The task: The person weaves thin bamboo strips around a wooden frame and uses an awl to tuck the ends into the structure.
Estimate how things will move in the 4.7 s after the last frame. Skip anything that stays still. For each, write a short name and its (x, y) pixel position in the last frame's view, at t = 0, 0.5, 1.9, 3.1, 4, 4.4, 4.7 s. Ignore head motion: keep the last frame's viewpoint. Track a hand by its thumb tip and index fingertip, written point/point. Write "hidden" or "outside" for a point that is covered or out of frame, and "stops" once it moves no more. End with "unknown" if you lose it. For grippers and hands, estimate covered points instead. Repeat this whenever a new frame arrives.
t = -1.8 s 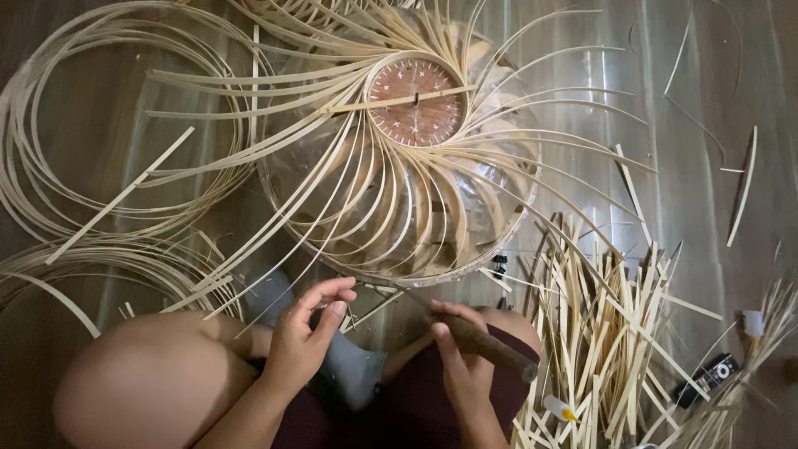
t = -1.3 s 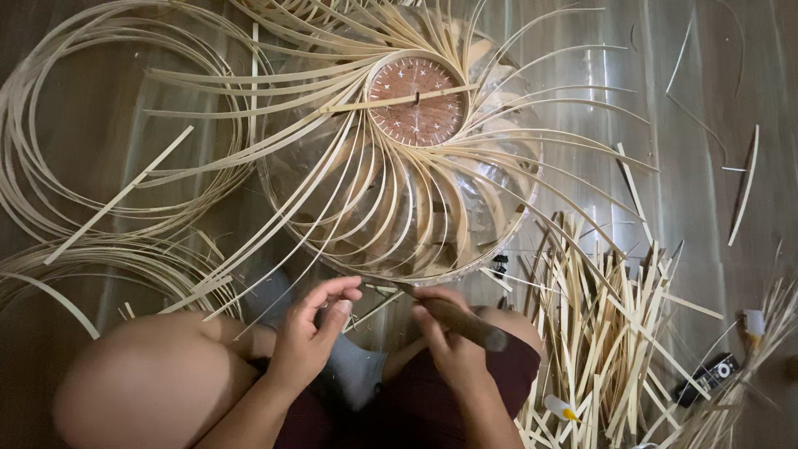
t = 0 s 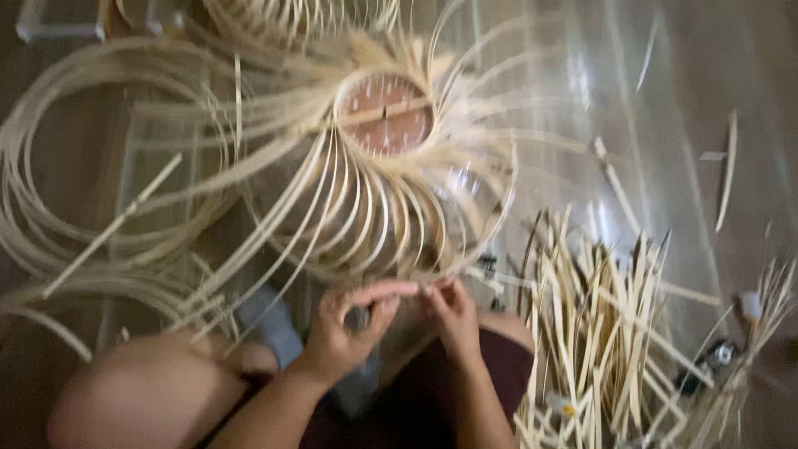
wooden-handled awl: (357, 319) (351, 318) (452, 297) (413, 354) (364, 326) stops
left hand: (390, 299)/(400, 287) (389, 300)/(389, 286) (390, 305)/(381, 251) (452, 361)/(465, 328) (394, 302)/(410, 295) (389, 296)/(405, 292) (389, 296)/(406, 293)
right hand: (428, 289)/(428, 289) (418, 288)/(418, 287) (439, 295)/(437, 284) (409, 311)/(404, 297) (433, 284)/(436, 281) (428, 285)/(431, 282) (425, 286)/(428, 282)

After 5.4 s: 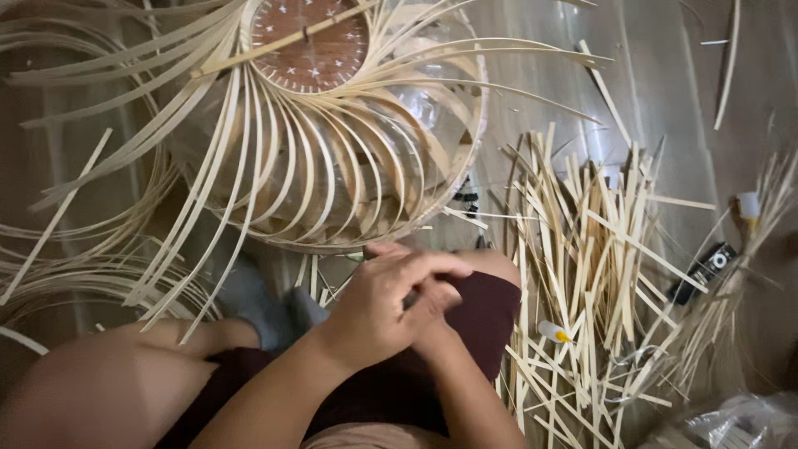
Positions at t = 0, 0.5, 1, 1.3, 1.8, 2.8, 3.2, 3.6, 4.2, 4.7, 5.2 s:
wooden-handled awl: (409, 297) (494, 253) (447, 249) (458, 239) (389, 276) (376, 268) (413, 288) (455, 243) (473, 183) (428, 235) (448, 302)
round wooden frame with woven bamboo strips: (319, 90) (319, 90) (319, 90) (319, 90) (319, 90) (319, 90) (319, 90) (319, 90) (325, 100) (336, 92) (346, 85)
left hand: (453, 299)/(459, 261) (338, 262)/(343, 233) (344, 272)/(351, 244) (452, 304)/(466, 236) (428, 256)/(439, 253) (417, 238)/(428, 230) (457, 270)/(465, 257) (473, 292)/(476, 205) (340, 284)/(324, 260) (268, 236)/(266, 219) (262, 237)/(259, 222)
right hand: (393, 274)/(395, 251) (468, 251)/(467, 237) (418, 251)/(420, 237) (421, 261)/(430, 242) (528, 165)/(571, 127) (438, 215)/(440, 213) (435, 212)/(439, 201) (437, 243)/(438, 226) (470, 170)/(460, 169) (426, 231)/(413, 232) (406, 307)/(415, 283)

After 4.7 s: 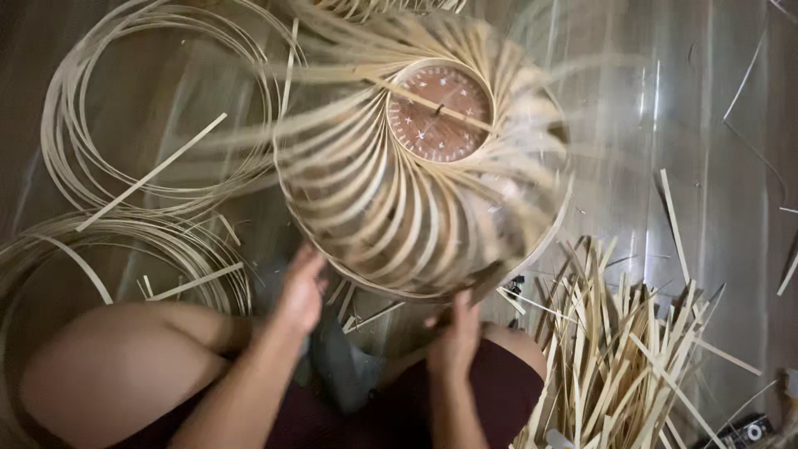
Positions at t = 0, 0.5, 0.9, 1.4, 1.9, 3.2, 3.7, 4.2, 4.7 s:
wooden-handled awl: (468, 297) (478, 368) (464, 345) (468, 322) (461, 294) (393, 296) (368, 292) (374, 295) (436, 319)
round wooden frame with woven bamboo strips: (425, 150) (432, 144) (442, 154) stops
left hand: (321, 252)/(321, 235) (312, 251)/(311, 235) (358, 277)/(347, 251) (373, 284)/(367, 259) (381, 284)/(367, 256) (424, 278)/(440, 274) (401, 271)/(416, 259) (408, 277)/(423, 268) (480, 334)/(498, 312)
right hand: (468, 293)/(453, 289) (437, 360)/(450, 339) (436, 339)/(450, 319) (437, 313)/(453, 301) (426, 290)/(441, 282) (471, 312)/(465, 310) (442, 297)/(444, 295) (442, 296)/(442, 294) (424, 321)/(433, 310)

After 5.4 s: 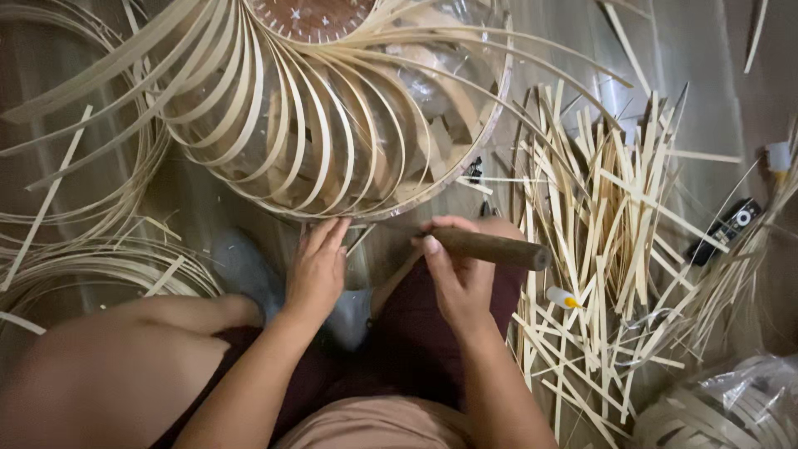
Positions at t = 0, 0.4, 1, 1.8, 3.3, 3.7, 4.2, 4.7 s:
wooden-handled awl: (461, 241) (439, 232) (386, 212) (390, 260) (324, 272) (312, 269) (318, 267) (407, 269)
left hand: (343, 251)/(345, 218) (331, 253)/(349, 217) (327, 250)/(351, 214) (339, 250)/(360, 217) (370, 265)/(387, 253) (360, 247)/(371, 237) (361, 247)/(370, 237) (489, 317)/(490, 280)
right hand: (429, 241)/(436, 220) (407, 236)/(413, 215) (364, 226)/(372, 211) (371, 252)/(373, 237) (485, 214)/(496, 197) (412, 213)/(414, 210) (403, 214)/(406, 212) (416, 241)/(397, 234)

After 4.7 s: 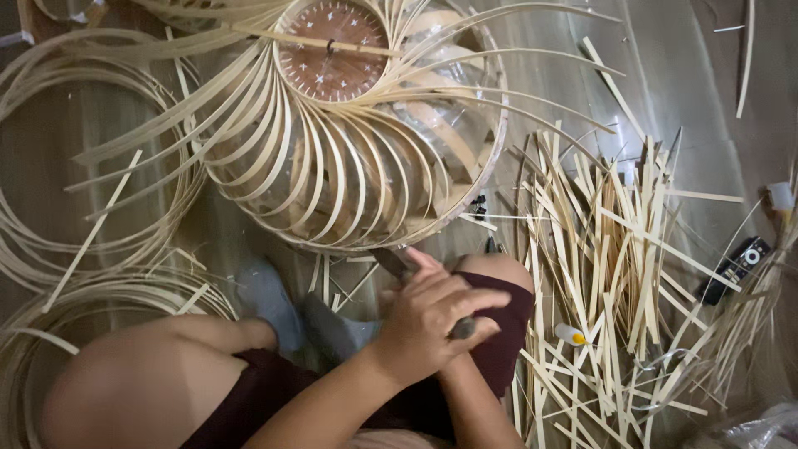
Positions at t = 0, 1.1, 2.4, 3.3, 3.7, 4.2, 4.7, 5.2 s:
wooden-handled awl: (421, 289) (467, 268) (465, 258) (423, 261) (416, 250) (420, 247) (442, 244) (406, 242)
round wooden frame with woven bamboo strips: (344, 97) (344, 97) (377, 99) (337, 82) stops
left hand: (496, 329)/(496, 294) (344, 279)/(361, 241) (332, 259)/(329, 219) (337, 263)/(314, 220) (336, 267)/(317, 224) (347, 268)/(336, 226) (348, 256)/(328, 217) (346, 260)/(327, 215)
right hand: (430, 266)/(413, 260) (440, 260)/(439, 251) (463, 249)/(449, 246) (381, 257)/(392, 239) (374, 251)/(384, 236) (380, 248)/(391, 238) (401, 241)/(406, 230) (366, 237)/(374, 224)

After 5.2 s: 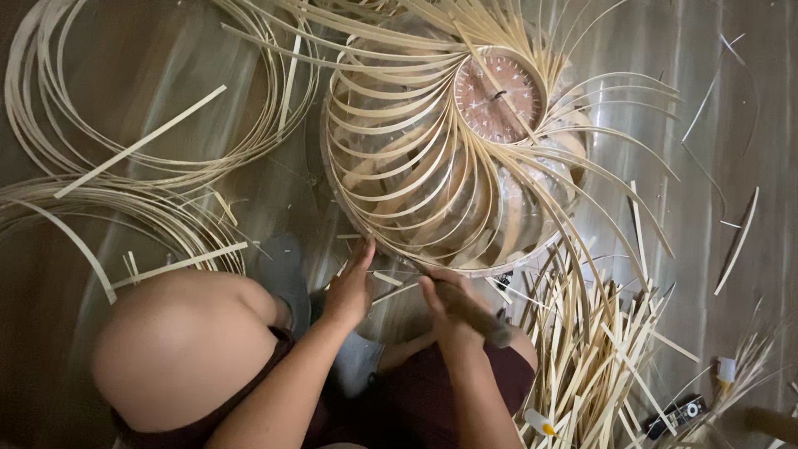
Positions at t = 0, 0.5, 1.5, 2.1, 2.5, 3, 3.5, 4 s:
wooden-handled awl: (459, 303) (457, 281) (388, 289) (389, 292) (383, 291) (420, 308) (485, 306) (501, 334)
left hand: (364, 280)/(369, 232) (425, 310)/(423, 240) (431, 270)/(444, 261) (427, 272)/(441, 264) (424, 270)/(436, 258) (465, 301)/(479, 293) (416, 273)/(423, 240) (382, 292)/(393, 271)
right hand: (423, 280)/(435, 272) (427, 267)/(435, 254) (446, 287)/(447, 286) (438, 289)/(440, 286) (443, 283)/(443, 280) (440, 299)/(444, 290) (470, 304)/(472, 290) (478, 328)/(490, 312)

